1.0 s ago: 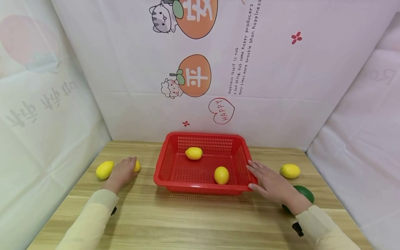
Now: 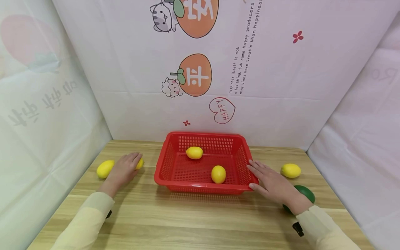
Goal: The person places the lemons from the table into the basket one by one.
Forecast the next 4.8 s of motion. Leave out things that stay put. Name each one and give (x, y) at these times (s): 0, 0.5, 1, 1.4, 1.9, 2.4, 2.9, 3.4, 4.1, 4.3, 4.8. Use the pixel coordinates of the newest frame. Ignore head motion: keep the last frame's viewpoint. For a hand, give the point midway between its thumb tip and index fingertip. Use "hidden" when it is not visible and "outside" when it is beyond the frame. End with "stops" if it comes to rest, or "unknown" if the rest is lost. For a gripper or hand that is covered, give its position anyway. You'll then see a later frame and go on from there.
yellow lemon: (136, 164) (136, 162) (136, 161) (136, 159) (141, 157) (151, 155) (161, 154) (171, 156) (184, 158) (186, 159) (190, 160)
left hand: (144, 163) (144, 162) (144, 160) (144, 158) (151, 154) (159, 153) (170, 154) (180, 156) (191, 158) (193, 159) (197, 161)

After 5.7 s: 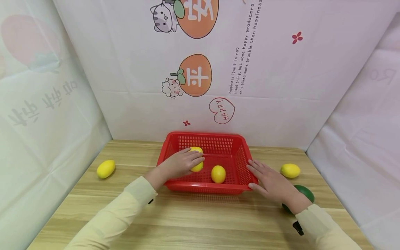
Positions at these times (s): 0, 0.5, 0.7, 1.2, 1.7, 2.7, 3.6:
yellow lemon: (196, 165) (207, 164) (217, 162) stops
left hand: (203, 167) (203, 166) (203, 166) (202, 166) (201, 167) (189, 159) (167, 153)

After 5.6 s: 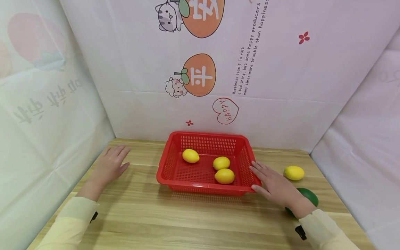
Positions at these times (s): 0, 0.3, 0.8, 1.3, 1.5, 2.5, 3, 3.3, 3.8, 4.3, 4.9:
yellow lemon: (110, 167) (110, 167) (110, 167) (110, 167) (110, 167) (111, 165) (112, 165) (111, 165) (111, 164) (112, 162) (117, 159)
left hand: (133, 156) (128, 157) (125, 158) (123, 159) (123, 160) (119, 164) (120, 164) (120, 164) (119, 163) (120, 161) (124, 157)

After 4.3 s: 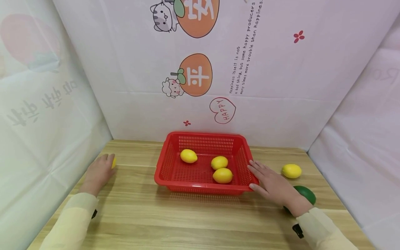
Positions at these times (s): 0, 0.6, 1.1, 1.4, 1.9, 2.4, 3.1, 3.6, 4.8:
yellow lemon: (109, 164) (114, 161) (122, 157) (127, 155) (133, 154) (140, 154) (155, 154) (169, 156) (184, 159)
left hand: (117, 163) (121, 158) (130, 155) (134, 154) (141, 152) (149, 152) (163, 155) (176, 157) (193, 161)

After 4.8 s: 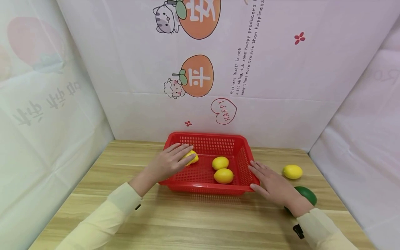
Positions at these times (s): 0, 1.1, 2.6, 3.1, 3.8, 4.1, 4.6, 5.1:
yellow lemon: (186, 158) (194, 161) (193, 164) (184, 165) stops
left hand: (194, 161) (200, 163) (200, 167) (199, 165) (198, 165) (197, 165) (193, 163) (189, 161)

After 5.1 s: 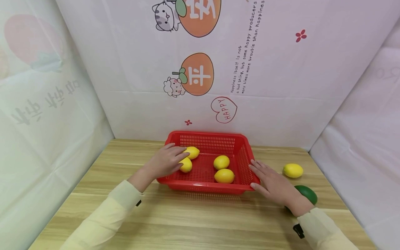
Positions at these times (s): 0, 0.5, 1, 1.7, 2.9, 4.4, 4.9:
left hand: (189, 160) (183, 160) (175, 163) (171, 171) (168, 174) stops

